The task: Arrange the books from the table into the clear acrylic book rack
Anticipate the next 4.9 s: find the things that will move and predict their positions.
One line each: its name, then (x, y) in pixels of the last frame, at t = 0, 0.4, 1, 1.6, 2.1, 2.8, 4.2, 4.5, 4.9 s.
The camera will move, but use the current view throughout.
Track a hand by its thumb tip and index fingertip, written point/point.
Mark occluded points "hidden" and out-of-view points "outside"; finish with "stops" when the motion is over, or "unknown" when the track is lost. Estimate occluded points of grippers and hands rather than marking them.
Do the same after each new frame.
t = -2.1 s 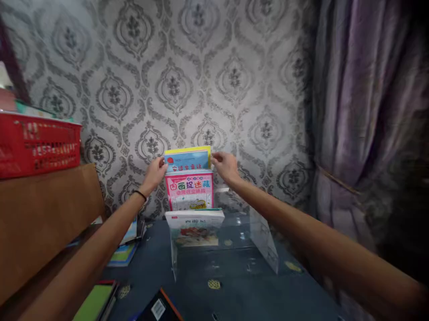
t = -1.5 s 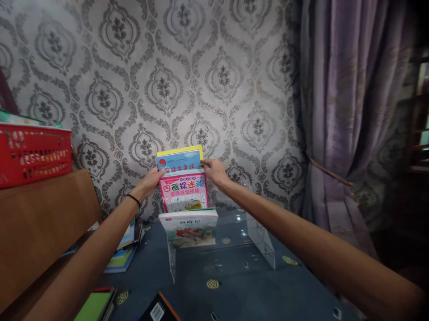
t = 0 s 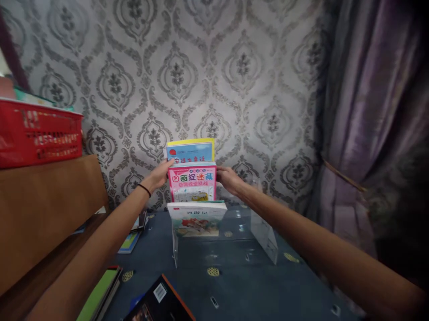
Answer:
black book with orange edges: (160, 303) (160, 303) (160, 303) (160, 303) (160, 303) (160, 303) (160, 303) (160, 303) outside
left hand: (178, 157)/(181, 158) (172, 154)/(180, 160) (180, 172)/(179, 164) (182, 172)/(179, 163) (181, 172)/(179, 162) (184, 170)/(181, 165) (153, 196)/(156, 191) (131, 263)/(132, 255) (153, 316)/(147, 291)
right hand: (212, 175)/(204, 171) (216, 178)/(210, 172) (213, 176)/(211, 168) (203, 174)/(206, 170) (203, 174)/(208, 173) (222, 200)/(217, 202) (221, 209)/(220, 207) unknown

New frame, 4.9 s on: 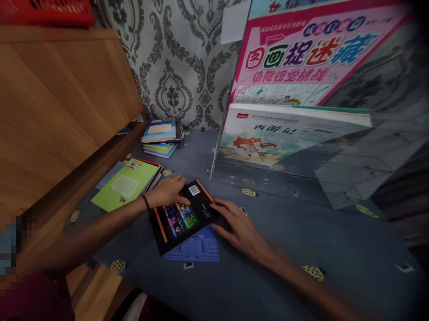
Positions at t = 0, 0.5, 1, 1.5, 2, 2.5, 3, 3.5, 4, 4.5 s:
blue carp storybook: (160, 130) (160, 130) (160, 130) (159, 129) (152, 112) (145, 125) (174, 204) (204, 251) (202, 243) (200, 239)
black book with orange edges: (182, 217) (185, 215) (186, 219) (186, 217) (185, 218) (183, 215) (171, 222) stops
left hand: (191, 204)/(185, 189) (191, 206)/(186, 189) (177, 150)/(173, 142) (174, 135)/(170, 137) (142, 99)/(145, 109) (121, 103)/(121, 115) (178, 149)/(172, 156) (242, 237)/(252, 224) (191, 201)/(193, 186) (180, 200)/(185, 186)
right hand: (215, 223)/(208, 208) (208, 224)/(204, 206) (211, 224)/(206, 206) (212, 224)/(208, 208) (211, 224)/(207, 208) (206, 201)/(204, 189) (211, 211)/(199, 204) (224, 256)/(215, 244) (226, 251)/(225, 246) (203, 203)/(203, 188)

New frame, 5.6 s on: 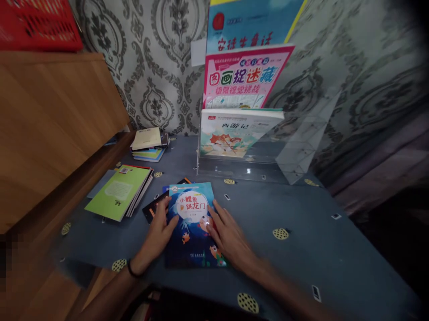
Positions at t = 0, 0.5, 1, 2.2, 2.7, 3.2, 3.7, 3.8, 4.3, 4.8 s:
blue carp storybook: (193, 223) (196, 222) (189, 237) (190, 229) (198, 220) (201, 241) (194, 231) (193, 231) (191, 223) (190, 227)
left hand: (177, 212)/(172, 197) (181, 201)/(182, 196) unknown
right hand: (207, 224)/(206, 207) (204, 223)/(199, 205) (188, 201)/(184, 187) (227, 239)/(221, 216) (230, 233)/(223, 212) (224, 212)/(228, 218) (224, 213)/(224, 219) (223, 214)/(223, 219) (226, 195)/(224, 198) (208, 190)/(209, 187)

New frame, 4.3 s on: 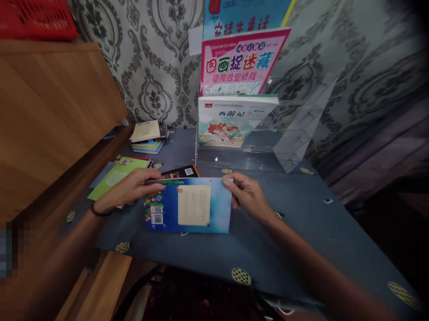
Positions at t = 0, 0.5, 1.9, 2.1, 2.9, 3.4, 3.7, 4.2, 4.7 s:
blue carp storybook: (189, 206) (188, 211) (193, 204) (198, 201) (190, 205) (186, 211) (187, 213) (185, 209) (182, 207)
left hand: (166, 185)/(155, 190) (213, 253)/(215, 236) (177, 173)/(177, 173) unknown
right hand: (221, 180)/(220, 184) (205, 178)/(207, 176) (207, 185)/(203, 181) (209, 187)/(200, 188) (210, 190)/(208, 204) (188, 182)/(179, 174) (183, 178)/(180, 166) (207, 188)/(202, 177) (208, 189)/(203, 179)

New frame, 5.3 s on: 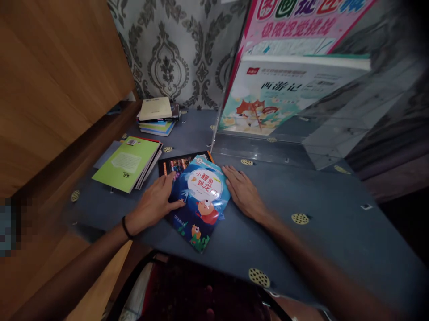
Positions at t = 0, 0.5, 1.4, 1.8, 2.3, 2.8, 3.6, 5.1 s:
blue carp storybook: (198, 202) (203, 209) (213, 201) (210, 208) (202, 196) (214, 200) (222, 180) hidden
left hand: (184, 200)/(178, 175) (192, 198)/(185, 192) (198, 224)/(208, 217) (199, 223)/(207, 214) (197, 223)/(205, 217) (196, 220)/(207, 215) (200, 182)/(199, 188) unknown
right hand: (226, 181)/(219, 168) (229, 182)/(219, 170) (181, 208)/(165, 203) (181, 179)/(176, 164) unknown

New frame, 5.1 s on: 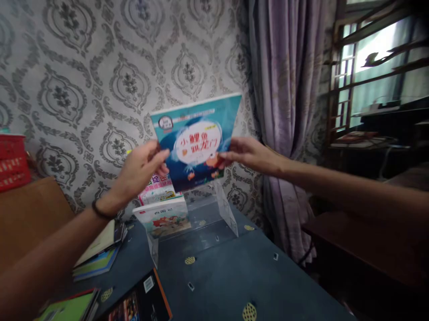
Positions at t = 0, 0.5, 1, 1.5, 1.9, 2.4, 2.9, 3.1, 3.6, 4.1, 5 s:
blue carp storybook: (196, 144) (193, 143) (193, 153) (195, 162) stops
white Journey to the West book: (164, 219) (164, 219) (164, 219) (164, 219) (164, 219) (164, 219) (164, 219) (164, 219) (164, 219) (164, 219) (167, 202)
left hand: (169, 151)/(164, 160) (176, 144)/(175, 145) (176, 148)/(176, 143) (173, 148)/(175, 143) (177, 147)/(179, 143) (177, 144)/(177, 141) (167, 149)/(168, 147) (150, 178)/(150, 176) (136, 281)/(140, 268) (130, 287)/(130, 267) (149, 207)/(150, 210)
right hand: (216, 155)/(214, 154) (202, 148)/(206, 147) (203, 156)/(207, 155) (202, 164)/(207, 163) (207, 158)/(209, 160) (207, 156)/(209, 156) (215, 156)/(215, 153) (213, 189)/(215, 190) (196, 215)/(196, 217) (182, 220)/(187, 212) (184, 193)/(182, 191)

